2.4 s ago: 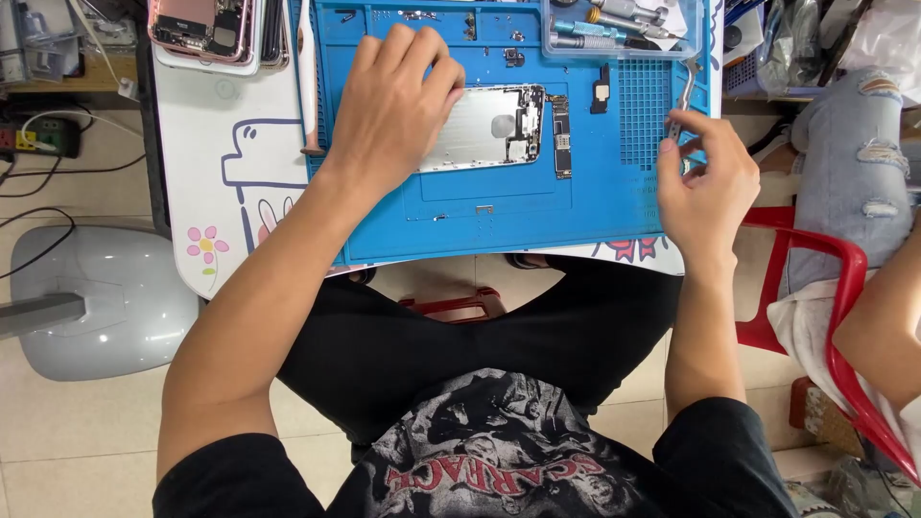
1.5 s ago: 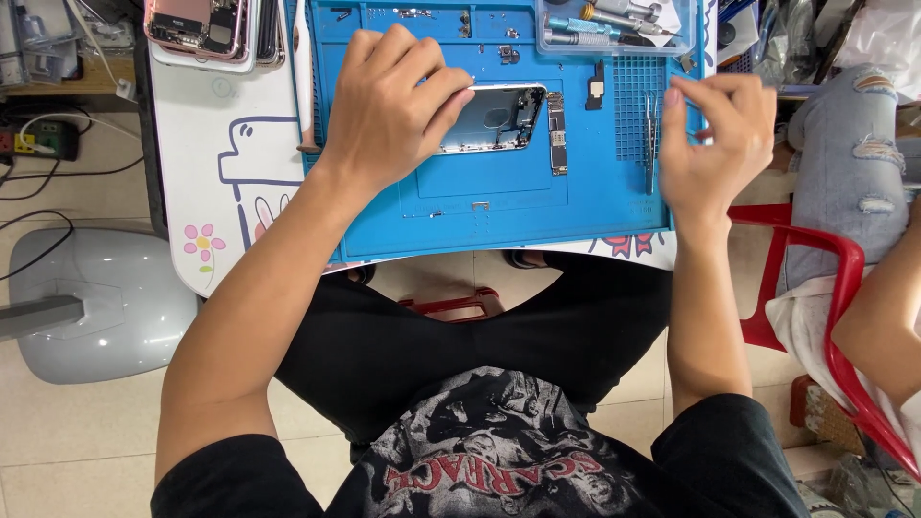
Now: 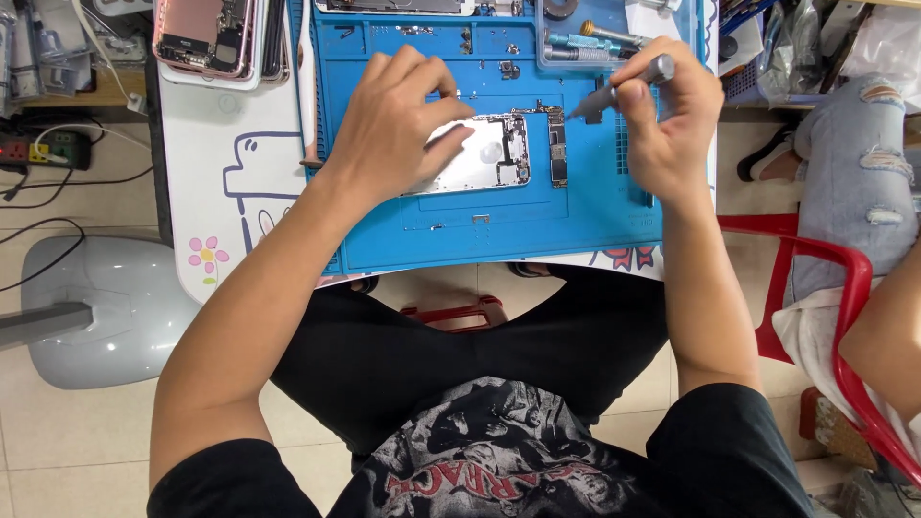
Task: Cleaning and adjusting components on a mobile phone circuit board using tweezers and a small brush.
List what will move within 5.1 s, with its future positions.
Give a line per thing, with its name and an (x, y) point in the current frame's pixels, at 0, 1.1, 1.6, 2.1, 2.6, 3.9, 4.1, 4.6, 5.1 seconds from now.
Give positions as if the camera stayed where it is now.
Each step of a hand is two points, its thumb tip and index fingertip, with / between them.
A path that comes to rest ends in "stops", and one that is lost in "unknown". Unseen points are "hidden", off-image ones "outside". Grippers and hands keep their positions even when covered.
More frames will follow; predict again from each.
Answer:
gray precision screwdriver: (619, 91) (545, 151) (547, 154) (539, 156) (527, 158) (521, 169) (531, 166) stops
left hand: (473, 128)/(467, 115) (477, 195)/(490, 158) (478, 194)/(493, 155) (479, 193)/(493, 156) (479, 193)/(493, 154) (480, 201)/(491, 163) (479, 194)/(493, 158) (480, 199)/(489, 160) (485, 199)/(498, 161)
right hand: (629, 85)/(614, 82) (529, 158)/(534, 152) (529, 158)/(535, 150) (521, 161)/(525, 155) (515, 163)/(542, 149) (522, 156)/(524, 162) (516, 162)/(538, 161) (515, 164)/(545, 154) (526, 158)/(541, 158)

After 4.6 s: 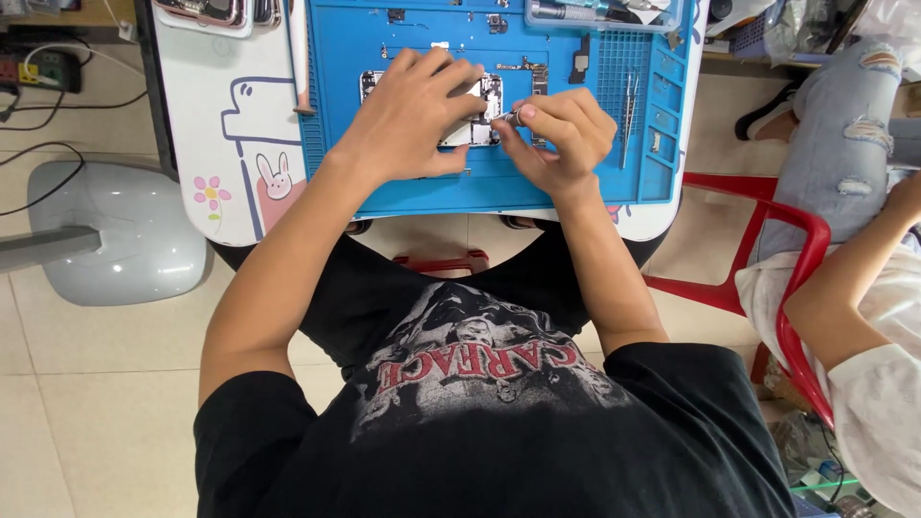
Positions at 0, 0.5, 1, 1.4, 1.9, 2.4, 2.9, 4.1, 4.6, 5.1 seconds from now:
gray precision screwdriver: (511, 118) (511, 118) (512, 120) (523, 114) (510, 100) (509, 101) (531, 110) hidden hidden hidden
left hand: (465, 147)/(475, 109) (469, 147)/(483, 111) (469, 144)/(482, 113) (473, 145)/(482, 113) (474, 145)/(483, 113) (473, 144)/(484, 116) (472, 147)/(483, 113) (478, 128)/(473, 107) stops
right hand: (496, 117)/(520, 110) (506, 112)/(517, 113) (499, 115)/(519, 113) (517, 103)/(532, 105) (512, 103)/(515, 95) (515, 110)/(513, 102) (548, 104)/(548, 84) outside/(706, 10) outside/(701, 2) outside/(684, 12)

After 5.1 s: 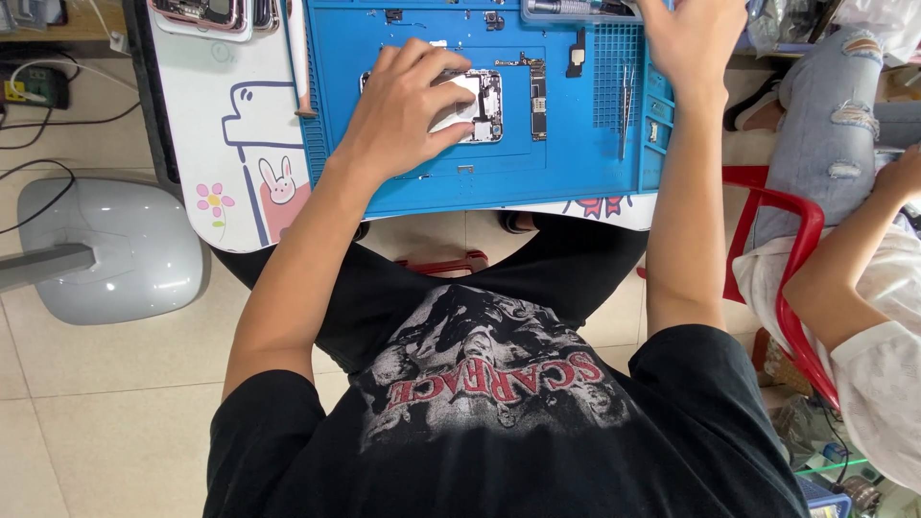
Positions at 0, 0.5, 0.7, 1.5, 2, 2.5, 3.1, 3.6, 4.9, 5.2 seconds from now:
curved metal tweezers: (626, 111) (624, 110) (632, 95) (532, 129) (527, 126) (530, 129) (529, 128) (531, 129) (488, 126) (487, 128)
left hand: (473, 127)/(467, 105) (468, 130)/(463, 104) (469, 130)/(465, 108) (469, 130)/(463, 106) (471, 130)/(466, 106) (470, 130)/(465, 107) (471, 130)/(465, 105) (471, 130)/(466, 107) (452, 91)/(451, 83) (453, 90)/(453, 87)
right hand: outside/(667, 5) (618, 104)/(625, 113) (624, 99)/(636, 99) (518, 125)/(516, 127) (513, 121)/(514, 124) (512, 122)/(514, 123) (514, 120)/(514, 124) (514, 121)/(516, 124) (472, 118)/(474, 121) (470, 118)/(473, 123)

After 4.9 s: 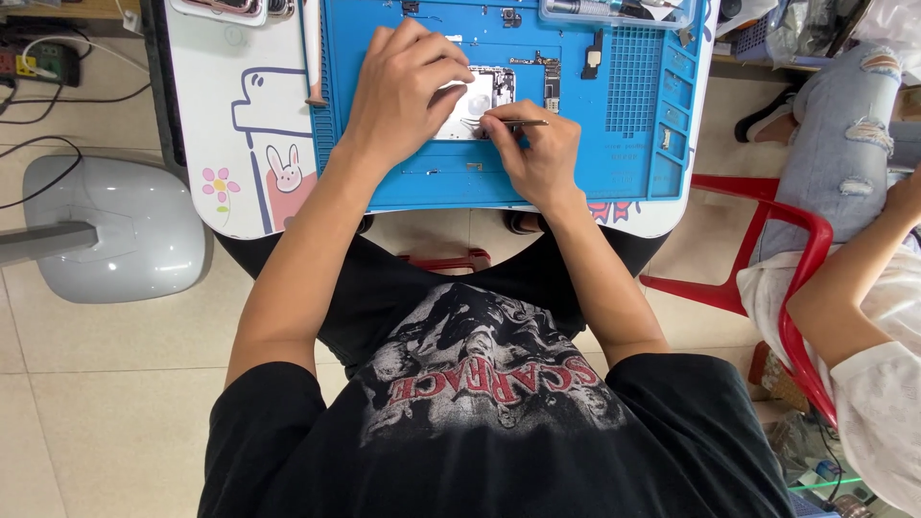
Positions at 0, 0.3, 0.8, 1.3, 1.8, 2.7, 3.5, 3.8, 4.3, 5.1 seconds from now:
curved metal tweezers: (505, 122) (503, 124) (527, 118) (535, 112) (559, 111) (536, 137) (534, 134) (530, 120) (564, 61) (543, 60)
left hand: (467, 85)/(467, 77) (468, 85)/(469, 82) (474, 95)/(475, 84) (483, 104)/(478, 98) (483, 94)/(473, 85) (483, 86)/(471, 80) (488, 88)/(476, 83) (488, 91)/(479, 84) (484, 110)/(479, 89) (479, 110)/(471, 99)
right hand: (487, 114)/(489, 118) (485, 114)/(488, 119) (506, 109)/(502, 111) (518, 101)/(511, 103) (531, 101)/(534, 97) (506, 114)/(505, 113) (504, 117)/(507, 114) (515, 114)/(516, 108) (546, 46)/(539, 53) (524, 50)/(522, 48)

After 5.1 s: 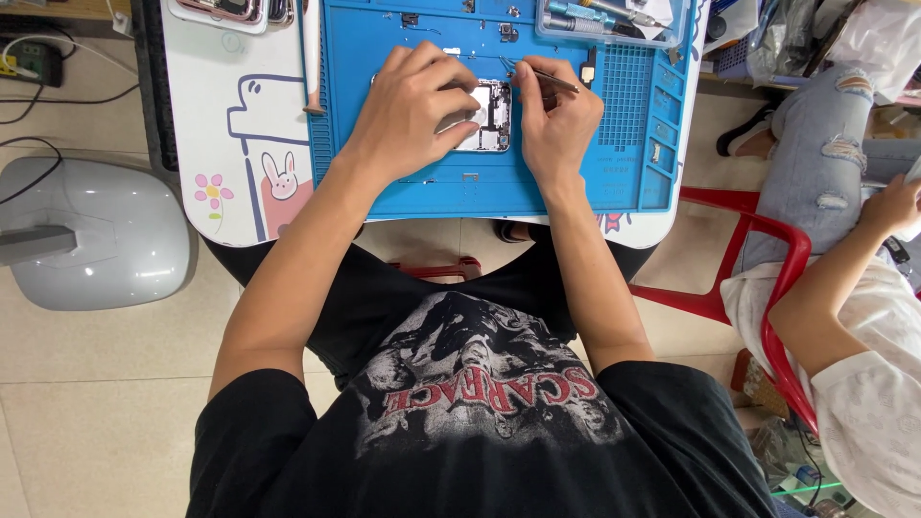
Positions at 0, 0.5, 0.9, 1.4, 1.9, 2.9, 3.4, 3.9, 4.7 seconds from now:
curved metal tweezers: (541, 76) (555, 142) (537, 152) (535, 152) (528, 152) (530, 143) (530, 143) (567, 157) (558, 152)
left hand: (477, 122)/(469, 112) (485, 130)/(470, 109) (484, 133)/(474, 110) (484, 132)/(472, 112) (482, 131)/(474, 111) (481, 133)/(473, 110) (490, 154)/(500, 101) (490, 148)/(491, 99) (486, 150)/(489, 101)
right hand: (523, 66)/(520, 64) (532, 131)/(530, 137) (517, 145)/(521, 143) (519, 144)/(522, 142) (514, 141)/(516, 138) (516, 130)/(519, 128) (516, 127)/(519, 126) (555, 141)/(551, 143) (547, 138)/(547, 133)

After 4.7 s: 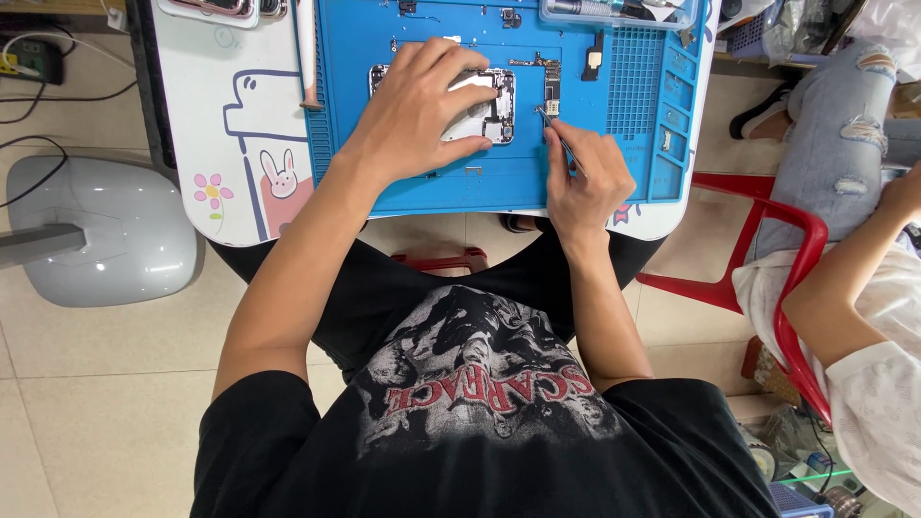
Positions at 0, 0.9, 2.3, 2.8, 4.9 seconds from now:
curved metal tweezers: (563, 144) (524, 73) (528, 70) (533, 73) (637, 147)
left hand: (488, 143)/(490, 92) (489, 144)/(481, 101) (489, 143)/(483, 99) (489, 144)/(483, 99) (483, 108)/(510, 78)
right hand: (551, 130)/(552, 124) (511, 52)/(513, 49) (515, 49)/(507, 44) (519, 52)/(512, 47) unknown

